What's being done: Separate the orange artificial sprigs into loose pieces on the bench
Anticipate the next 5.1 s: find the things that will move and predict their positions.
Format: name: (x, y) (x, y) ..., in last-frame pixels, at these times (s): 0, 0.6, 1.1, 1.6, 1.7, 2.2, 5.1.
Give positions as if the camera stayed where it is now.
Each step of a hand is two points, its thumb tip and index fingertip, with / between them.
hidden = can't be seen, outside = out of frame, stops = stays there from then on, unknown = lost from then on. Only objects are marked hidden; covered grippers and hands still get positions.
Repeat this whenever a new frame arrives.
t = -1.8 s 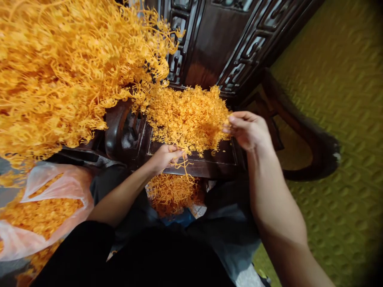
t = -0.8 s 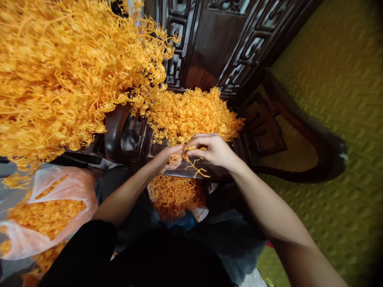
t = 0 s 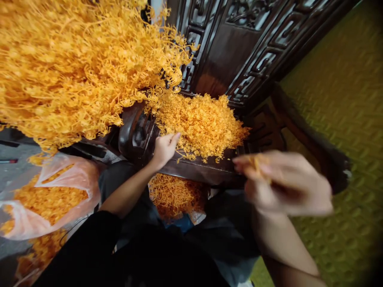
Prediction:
orange artificial sprig: (181, 151) (192, 162) (192, 158) (191, 161) (192, 161) (199, 165) hidden
left hand: (181, 135)/(171, 148) (192, 153)/(190, 158) (192, 155)/(183, 164) (192, 155)/(185, 163) (192, 156)/(186, 164) (195, 165)/(181, 173) (164, 154)/(164, 155)
right hand: (220, 179)/(219, 167) (211, 123)/(216, 113) (219, 128)/(220, 126) (206, 141)/(202, 152) (203, 144)/(202, 159) (228, 121)/(223, 127) (267, 114)/(261, 110)

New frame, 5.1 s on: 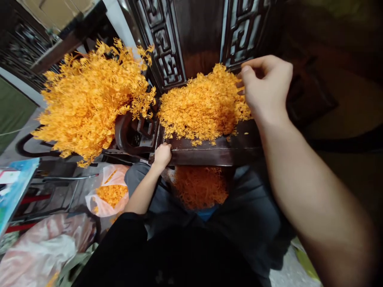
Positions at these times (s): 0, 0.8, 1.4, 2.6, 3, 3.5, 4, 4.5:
orange artificial sprig: hidden hidden hidden outside (220, 56) (234, 46) (225, 46) (219, 98)
left hand: (169, 149)/(172, 149) (192, 125)/(194, 122) (110, 112)/(105, 97) unknown
right hand: (243, 70)/(238, 69) (219, 86)/(216, 86) (157, 95)/(150, 83) outside (251, 47)/(240, 44) (214, 64)/(210, 71) (209, 82)/(207, 86) (213, 78)/(213, 84)

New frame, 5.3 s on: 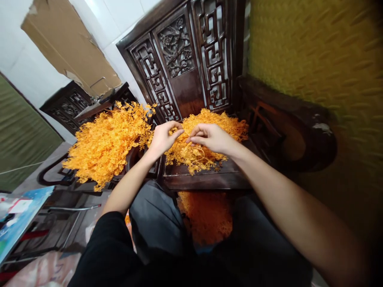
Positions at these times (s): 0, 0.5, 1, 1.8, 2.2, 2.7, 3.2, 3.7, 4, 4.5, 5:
orange artificial sprig: (193, 149) (189, 150) (186, 150) (188, 134) (182, 145) (179, 139) (182, 122) (184, 118) (185, 119) (186, 125) (189, 127)
left hand: (182, 130)/(181, 130) (178, 128)/(170, 119) (175, 131)/(182, 129) (188, 147)/(185, 146) (185, 152)/(179, 153) (172, 142)/(174, 137) (193, 131)/(189, 134) (194, 127)/(190, 127) (187, 122)/(186, 124) (188, 125)/(185, 126) (193, 138)/(188, 134)
right hand: (190, 142)/(188, 139) (180, 135)/(182, 138) (178, 127)/(179, 130) unknown

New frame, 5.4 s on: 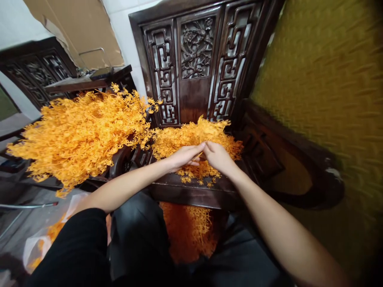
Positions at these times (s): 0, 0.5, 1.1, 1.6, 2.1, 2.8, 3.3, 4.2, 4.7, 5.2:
orange artificial sprig: (206, 138) (179, 133) (186, 155) (186, 156) (193, 150) (188, 145) (188, 148) (184, 156) (188, 149) (182, 152)
left hand: (207, 144)/(209, 154) (192, 133)/(190, 145) (193, 164)/(179, 168) (186, 162)/(177, 172) (185, 153)/(173, 162) (179, 148)/(168, 158) (176, 151)/(166, 158) (171, 157)/(164, 167) (175, 150)/(168, 157) (169, 150)/(164, 159)
right hand: (202, 144)/(201, 153) (191, 154)/(194, 156) (191, 156)/(193, 151) (194, 152)/(191, 154) (204, 138)/(205, 136) (218, 137)/(218, 133) (202, 133)/(203, 134) (221, 136)/(218, 134) (191, 151)/(189, 150) (214, 141)/(214, 150)

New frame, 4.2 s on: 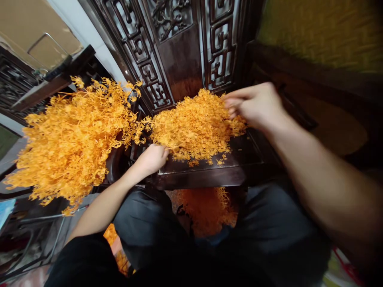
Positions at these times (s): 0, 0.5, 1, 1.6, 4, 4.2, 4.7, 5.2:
orange artificial sprig: (183, 143) (184, 135) (179, 139) (185, 146) (170, 133) (189, 131) (174, 141) (182, 156)
left hand: (168, 148)/(164, 160) (170, 140)/(163, 151) (164, 140)/(162, 152) (171, 146)/(169, 156) (190, 138)/(179, 155) (199, 145)/(185, 160) (188, 152)/(176, 165) (194, 157)/(182, 170)
right hand: (221, 107)/(218, 106) (186, 138)/(186, 136) (214, 117)/(216, 128) (206, 119)/(206, 102) (216, 83)/(205, 85) (196, 105)/(199, 111) (215, 102)/(212, 106) (225, 94)/(219, 104)

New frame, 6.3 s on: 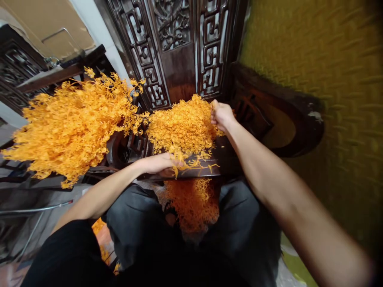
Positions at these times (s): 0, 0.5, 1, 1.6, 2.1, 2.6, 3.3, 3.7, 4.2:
orange artificial sprig: (189, 163) (189, 157) (189, 155) (189, 154) (190, 153) (190, 161) (187, 158) (189, 150) (195, 147)
left hand: (184, 165)/(170, 168) (187, 162)/(172, 163) (187, 159)/(171, 160) (180, 160)/(165, 162) (186, 158)/(169, 160) (181, 163)/(173, 167) (182, 158)/(175, 163) (179, 152)/(172, 158) (191, 155)/(178, 157)
right hand: (206, 95)/(209, 107) (179, 118)/(179, 119) (177, 120)/(183, 129) (191, 119)/(191, 109) (186, 127)/(182, 121) (192, 126)/(188, 117) (182, 151)/(185, 153) (212, 98)/(208, 107) (178, 136)/(175, 135)

